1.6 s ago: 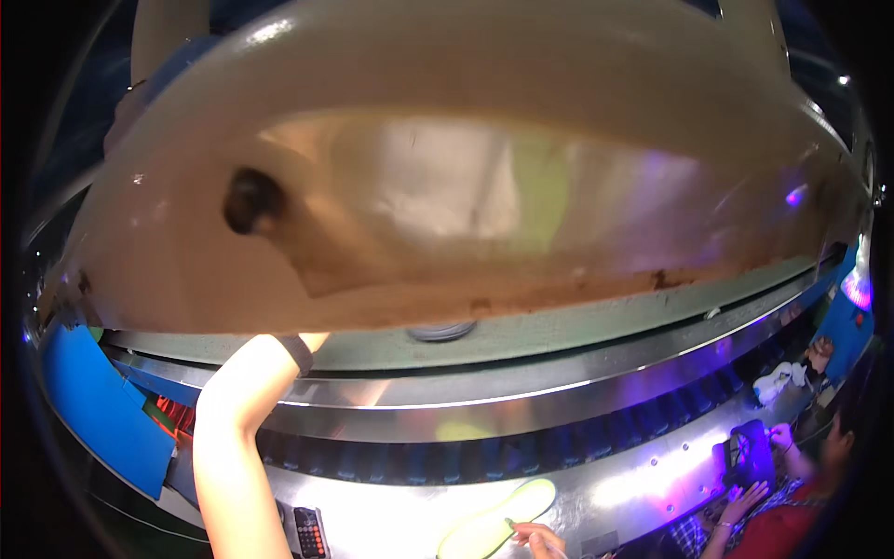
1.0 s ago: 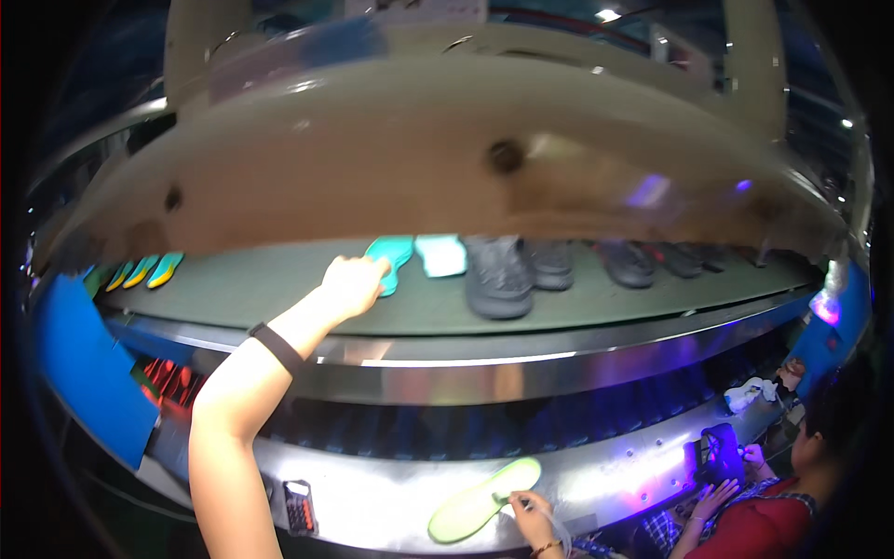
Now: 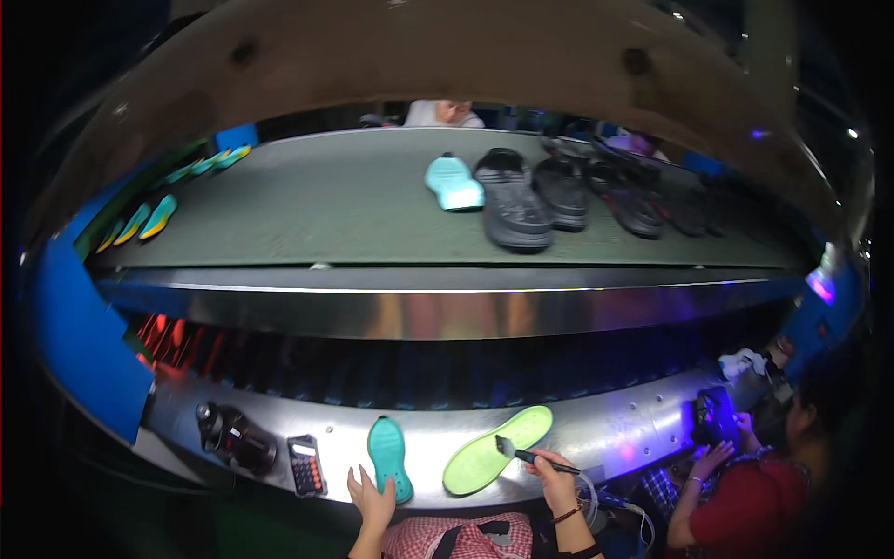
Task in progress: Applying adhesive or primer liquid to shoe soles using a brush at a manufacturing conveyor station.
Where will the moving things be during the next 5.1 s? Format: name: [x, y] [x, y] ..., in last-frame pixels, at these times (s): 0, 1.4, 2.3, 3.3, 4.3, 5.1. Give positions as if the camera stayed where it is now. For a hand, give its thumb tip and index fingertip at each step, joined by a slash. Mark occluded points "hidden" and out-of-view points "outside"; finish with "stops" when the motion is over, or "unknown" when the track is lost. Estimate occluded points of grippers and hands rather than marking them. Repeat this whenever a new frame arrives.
teal sole with yellow edge: [388, 458] [395, 461] [395, 461] [395, 461] [416, 475] [453, 475]
black glue brush with tube: [534, 457] [543, 465] [536, 471] [534, 468] [556, 473] [565, 456]
left hand: [388, 479]/[364, 463] [520, 486]/[518, 465] [505, 475]/[498, 456] [429, 481]/[410, 468] [415, 492]/[416, 478] [426, 463]/[459, 458]
right hand: [537, 460]/[534, 454] [550, 467]/[544, 460] [542, 473]/[536, 465] [536, 468]/[532, 463] [555, 473]/[555, 472] [567, 461]/[566, 449]

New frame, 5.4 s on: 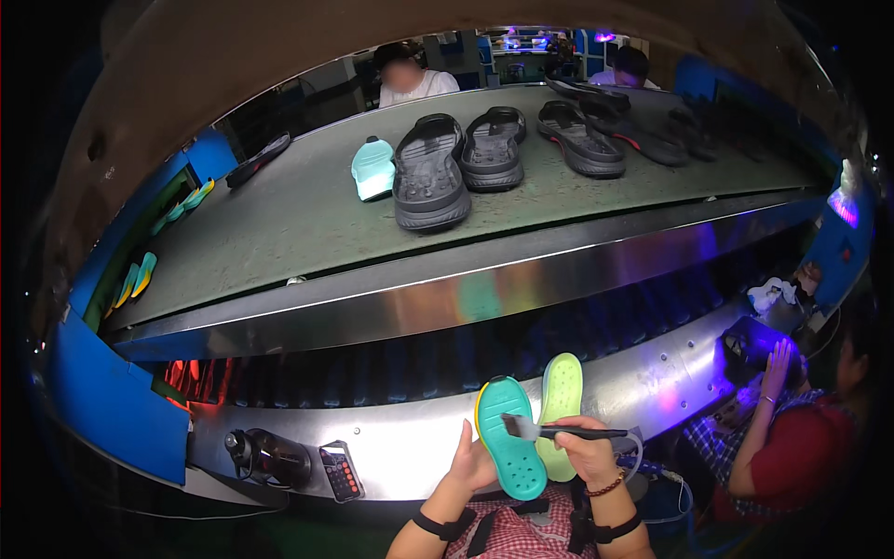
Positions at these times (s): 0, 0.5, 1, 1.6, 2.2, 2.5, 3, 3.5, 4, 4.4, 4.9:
teal sole with yellow edge: [510, 437] [507, 440] [472, 423] [499, 434] [467, 417] [456, 417] [476, 388] [551, 435] [538, 443] [519, 433] [511, 447]
black glue brush with tube: [562, 430] [542, 409] [534, 463] [547, 422] [554, 464] [572, 478] [563, 442] [585, 475] [604, 466] [590, 461] [575, 446]
left hand: [462, 418]/[514, 414] [453, 421]/[512, 411] [425, 409]/[477, 397] [439, 409]/[490, 390] [402, 408]/[466, 381] [383, 415]/[455, 379] [421, 421]/[479, 385] [506, 435]/[531, 435] [491, 431]/[517, 442] [457, 424]/[492, 432] [455, 415]/[519, 406]
right hand: [560, 437]/[558, 421] [534, 412]/[530, 402] [522, 472]/[515, 459] [529, 444]/[522, 431] [541, 475]/[532, 460] [550, 479]/[543, 463] [555, 457]/[545, 442] [562, 494]/[548, 484] [586, 474]/[571, 465] [577, 476]/[567, 463] [559, 454]/[555, 442]

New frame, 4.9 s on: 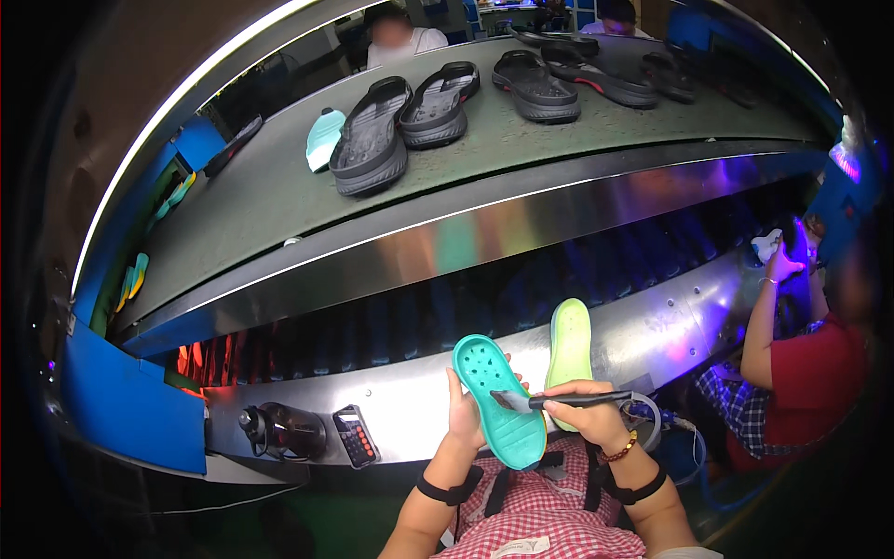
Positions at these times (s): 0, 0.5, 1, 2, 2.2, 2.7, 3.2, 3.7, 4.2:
teal sole with yellow edge: [499, 401] [484, 392] [468, 381] [485, 351] [494, 350] [536, 410] [529, 385] [526, 380] [234, 297]
black glue brush with tube: [562, 400] [557, 405] [579, 433] [560, 430] [558, 448] [566, 445] [574, 394] [591, 349] [623, 359]
left hand: [442, 370]/[506, 357] [417, 373]/[478, 343] [399, 380]/[456, 337] [441, 386]/[473, 344] [450, 375]/[488, 345] [517, 397]/[536, 395] [499, 386]/[529, 377] [505, 380]/[525, 363] [201, 350]/[228, 302]
right hand: [545, 408]/[541, 395] [535, 425]/[529, 408] [554, 442]/[547, 425] [546, 439]/[533, 426] [544, 467]/[531, 456] [582, 447]/[554, 450] [569, 405]/[559, 394] [574, 354]/[571, 343] [633, 364]/[621, 352]

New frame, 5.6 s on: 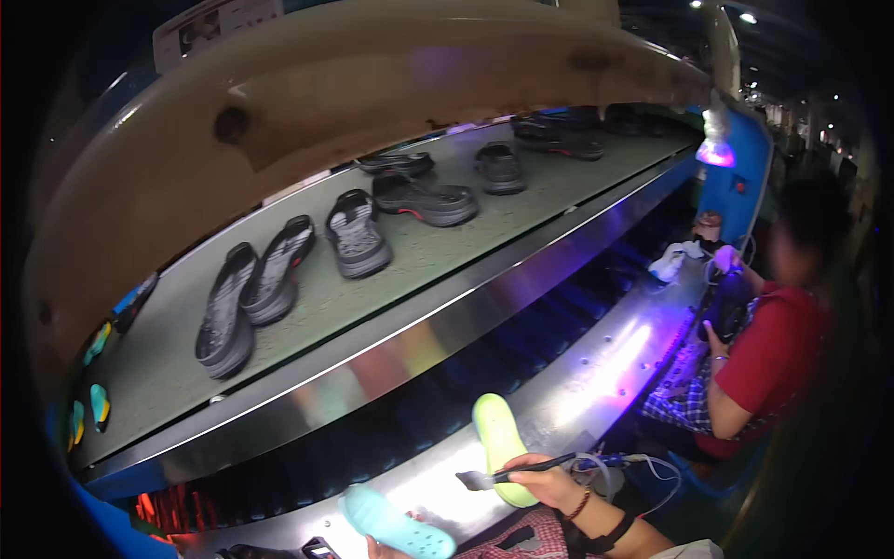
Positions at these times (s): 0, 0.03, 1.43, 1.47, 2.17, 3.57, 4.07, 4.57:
light blue sole: [397, 524] [414, 521] [446, 510] [448, 510] [399, 504] [454, 519] [435, 511] [413, 513]
black glue brush with tube: [517, 471] [516, 474] [502, 496] [498, 487] [527, 515] [539, 505] [497, 498] [494, 534]
left hand: [349, 530]/[386, 503] [361, 525]/[400, 498] [388, 505]/[430, 475] [388, 506]/[429, 475] [339, 522]/[387, 474] [417, 522]/[446, 509] [384, 507]/[431, 479] [361, 518]/[405, 481]
right hand: [511, 479]/[502, 469] [509, 482]/[500, 472] [481, 520]/[465, 513] [483, 517]/[467, 509] [511, 529]/[495, 521] [523, 521]/[505, 517] [487, 512]/[478, 500] [481, 552]/[464, 543]

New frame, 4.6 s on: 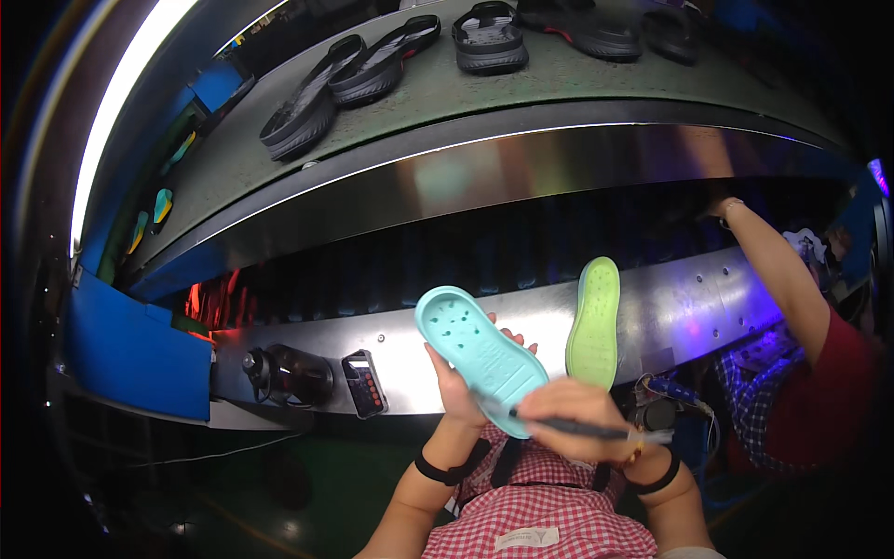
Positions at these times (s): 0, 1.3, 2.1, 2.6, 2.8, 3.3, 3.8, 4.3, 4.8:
light blue sole: [482, 359] [492, 309] [528, 364] [526, 335] [532, 349] [445, 336] [165, 196] stops
black sole with red accent: [307, 101] [307, 101] [307, 101] [307, 101] [307, 101] [307, 101] [307, 101] [262, 176] [401, 367]
black glue brush with tube: [562, 423] [566, 419] [606, 403] [577, 381] [591, 334] [644, 357] [607, 350] [622, 346] [632, 345]
left hand: [419, 346]/[488, 317] [423, 345]/[483, 308] [498, 353]/[521, 351] [488, 344]/[521, 332] [502, 353]/[532, 341] [365, 378]/[411, 338] [237, 162]/[234, 155] [214, 242]/[230, 217] [368, 413]/[426, 358]
right hand: [535, 438]/[526, 421] [548, 445]/[536, 429] [596, 411]/[573, 401] [567, 379]/[559, 364] [577, 334]/[577, 317] [666, 360]/[651, 345] [625, 350]/[607, 339] [621, 350]/[617, 332] [637, 355]/[635, 334]

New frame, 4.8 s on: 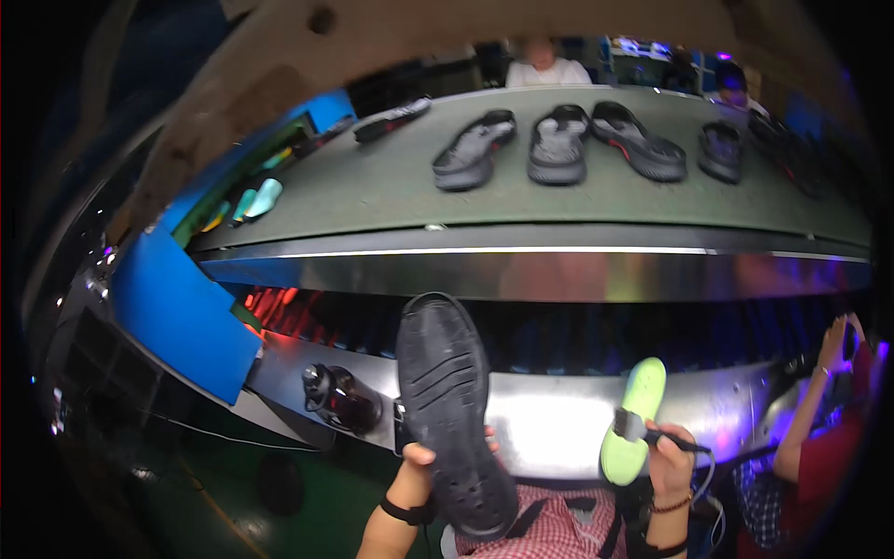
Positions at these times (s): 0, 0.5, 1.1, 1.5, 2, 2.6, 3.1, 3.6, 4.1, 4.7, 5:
black sole with red accent: [453, 415] [573, 440] [573, 427] [550, 414] [570, 431] [535, 389] [503, 377] [497, 374] [515, 360] [633, 385] [628, 422]
black glue brush with tube: [657, 436] [617, 408] [587, 405] [599, 482] [621, 442] [615, 465] [628, 478] [638, 499] [638, 479] [620, 502] [623, 501]
left hand: [412, 445]/[476, 413] [509, 421]/[588, 419] [525, 414]/[566, 404] [498, 406]/[559, 395] [503, 419]/[568, 407] [466, 403]/[554, 367] [437, 408]/[546, 357] [422, 400]/[517, 340] [439, 413]/[536, 337] [558, 448]/[599, 411] [585, 447]/[613, 432]
right hand: [659, 445]/[661, 427] [609, 409]/[605, 397] [577, 406]/[578, 392] [586, 489]/[582, 475] [595, 457]/[595, 438] [592, 487]/[592, 469] [603, 497]/[605, 480] [619, 511]/[617, 493] [627, 490]/[624, 474] [604, 517]/[595, 506] [618, 514]/[599, 508]

